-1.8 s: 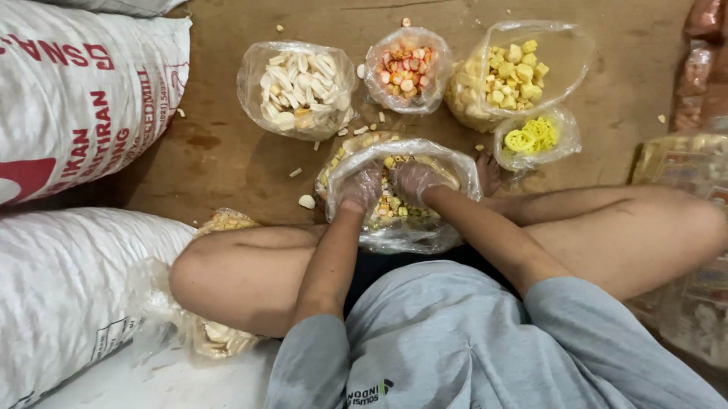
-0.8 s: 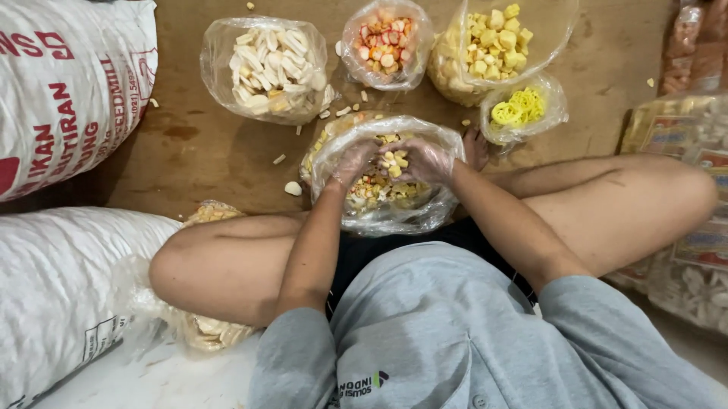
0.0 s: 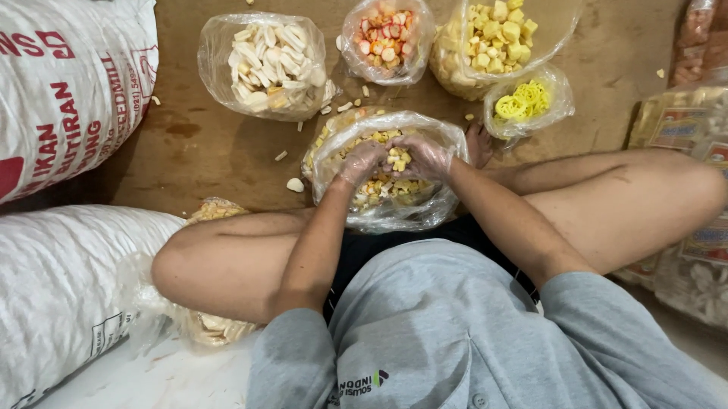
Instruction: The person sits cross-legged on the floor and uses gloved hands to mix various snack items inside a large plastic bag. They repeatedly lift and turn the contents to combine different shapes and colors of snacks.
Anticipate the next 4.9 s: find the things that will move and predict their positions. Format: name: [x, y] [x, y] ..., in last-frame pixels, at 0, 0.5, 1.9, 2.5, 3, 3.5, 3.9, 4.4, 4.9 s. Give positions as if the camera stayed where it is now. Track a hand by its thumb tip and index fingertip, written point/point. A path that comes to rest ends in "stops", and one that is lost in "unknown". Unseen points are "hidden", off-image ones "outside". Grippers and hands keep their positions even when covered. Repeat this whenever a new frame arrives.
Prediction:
mixed snack pieces: [387, 189] [387, 189] [405, 170] [392, 172] [388, 175] [388, 179] [386, 177] [384, 186] [389, 183]
left hand: [386, 159]/[387, 160] [369, 156]/[368, 156] [375, 161]/[381, 159] [373, 170]/[371, 163] [341, 157]/[344, 140] [376, 166]/[370, 152] [362, 155]/[358, 152] [349, 136]/[343, 152] [381, 151]/[376, 144]
right hand: [393, 139]/[385, 147] [399, 138]/[395, 148] [422, 112]/[440, 113] [415, 171]/[404, 138] [430, 142]/[419, 131] [416, 136]/[405, 136] [376, 146]/[385, 148] [377, 149]/[385, 142] [387, 156]/[389, 149]

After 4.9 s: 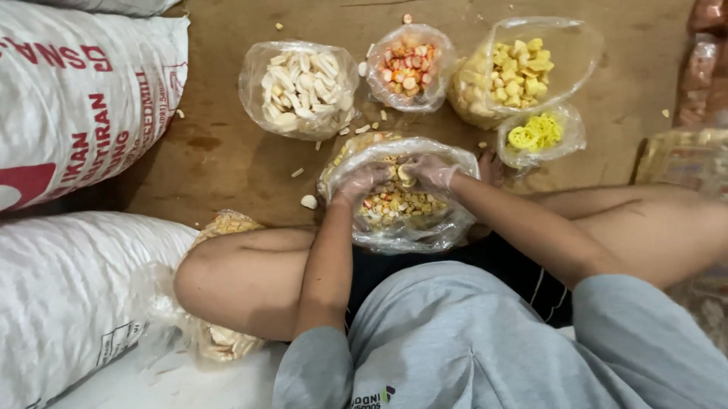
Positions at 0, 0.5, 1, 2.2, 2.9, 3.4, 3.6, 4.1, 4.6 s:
mixed snack pieces: [398, 203] [418, 201] [426, 196] [398, 197] [392, 200] [386, 204] [388, 206] [398, 208] [394, 199]
handful of yellow snacks: [404, 173] [445, 173] [522, 106] hidden hidden hidden hidden hidden hidden
left hand: [393, 172]/[387, 165] [451, 179]/[440, 160] [419, 171]/[417, 160] [379, 184]/[371, 188] [374, 185]/[370, 188] [355, 183]/[348, 178] [344, 165]/[350, 156] [376, 180]/[370, 178] [373, 187]/[367, 187]
right hand: [397, 177]/[400, 170] [442, 153]/[433, 146] [544, 86]/[528, 89] [436, 174]/[444, 170] [395, 179]/[392, 175] [383, 188]/[385, 182] [381, 198]/[391, 185] [400, 165]/[396, 175] [420, 154]/[403, 163]

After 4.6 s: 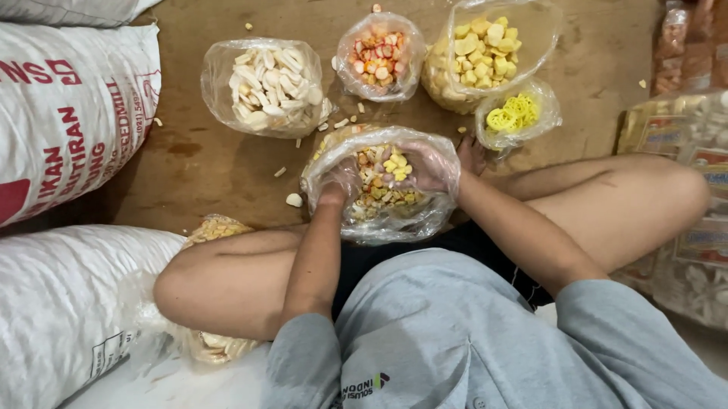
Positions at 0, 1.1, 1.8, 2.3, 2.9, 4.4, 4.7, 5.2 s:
handful of yellow snacks: [397, 167] [409, 152] [481, 82] [503, 48] hidden hidden hidden hidden
left hand: [360, 180]/[354, 180] [398, 165]/[401, 164] [378, 153]/[373, 154] [240, 92]/[225, 95] [375, 191]/[368, 173] [357, 182]/[350, 176] [365, 193]/[366, 196] [375, 172]/[367, 170]
right hand: [398, 141]/[384, 152] [408, 126]/[395, 140] [496, 44]/[478, 66] [487, 35]/[511, 4] [384, 177]/[392, 178] [399, 163]/[394, 166] [391, 148]/[384, 161] [397, 147]/[390, 150]

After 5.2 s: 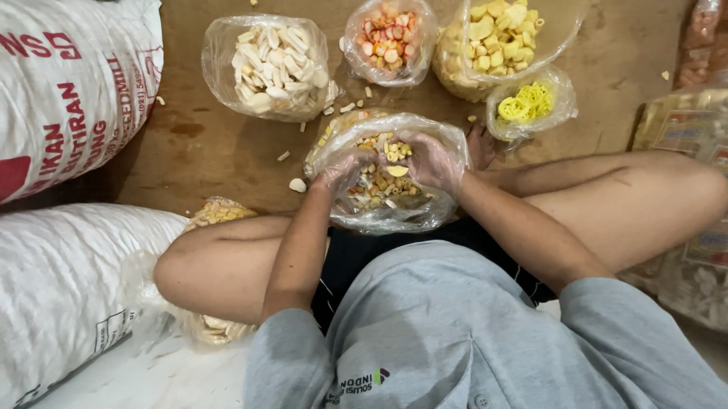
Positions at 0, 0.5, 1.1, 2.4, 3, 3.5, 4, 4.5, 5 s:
handful of yellow snacks: [397, 157] [396, 152] [413, 143] hidden hidden hidden hidden hidden hidden
left hand: [378, 159]/[370, 157] [367, 148]/[376, 156] [370, 139]/[377, 149] [368, 117]/[379, 126] [373, 117]/[384, 124] [478, 29]/[486, 38] [528, 5]/[522, 19] outside [304, 47]/[304, 54]
right hand: [401, 134]/[393, 136] [401, 134]/[390, 132] [407, 111]/[400, 127] [390, 115]/[396, 102] [392, 145]/[395, 142] [470, 63]/[457, 61] [525, 60]/[517, 58] [547, 42]/[550, 50] [335, 60]/[336, 56]

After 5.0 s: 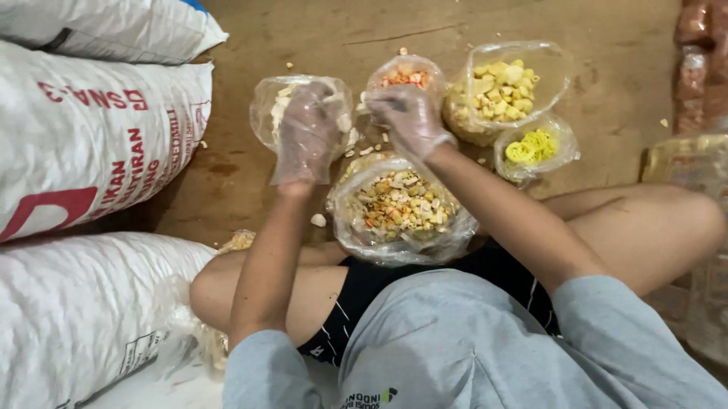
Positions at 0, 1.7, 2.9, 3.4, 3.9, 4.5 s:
mixed snack pieces: [400, 204] [404, 214] [405, 203] [405, 219] stops
left hand: [345, 98]/[343, 103] [383, 196]/[378, 192] [383, 194]/[385, 199] [395, 180]/[393, 181] [389, 173]/[390, 181] [395, 180]/[397, 178]
right hand: [367, 108]/[368, 105] [394, 174]/[394, 168] [408, 242]/[409, 224] [417, 176]/[409, 185] [419, 173]/[407, 177] [414, 173]/[406, 178]

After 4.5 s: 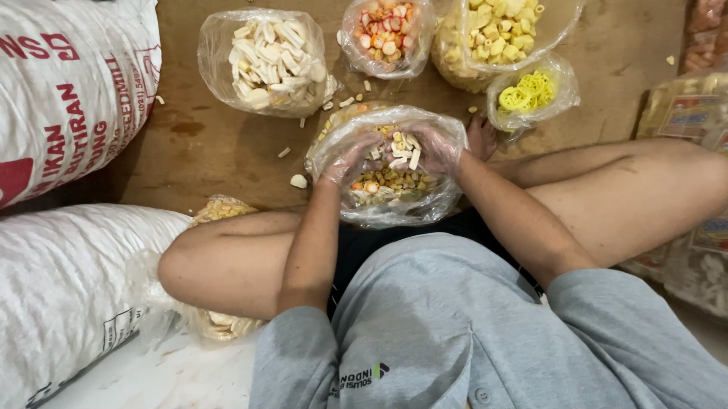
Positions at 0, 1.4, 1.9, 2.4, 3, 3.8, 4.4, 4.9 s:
mixed snack pieces: [389, 182] [392, 176] [388, 175] [384, 175] [375, 168] [375, 168] [375, 168] [382, 154]
handful of white snack sticks: [405, 150] [414, 145] [410, 146] [405, 156] [404, 153] [263, 55] hidden hidden
left hand: [378, 139]/[380, 135] [379, 153]/[389, 145] [375, 151]/[380, 140] [377, 148]/[381, 144] [360, 119]/[368, 122] [174, 51]/[206, 31] [233, 85]/[212, 54] [384, 180]/[372, 169]
right hand: [399, 129]/[389, 135] [401, 123]/[402, 136] [405, 124]/[394, 135] [394, 129]/[388, 128] [387, 127]/[396, 132] outside/[256, 25] [291, 47]/[290, 66] [382, 183]/[376, 155]

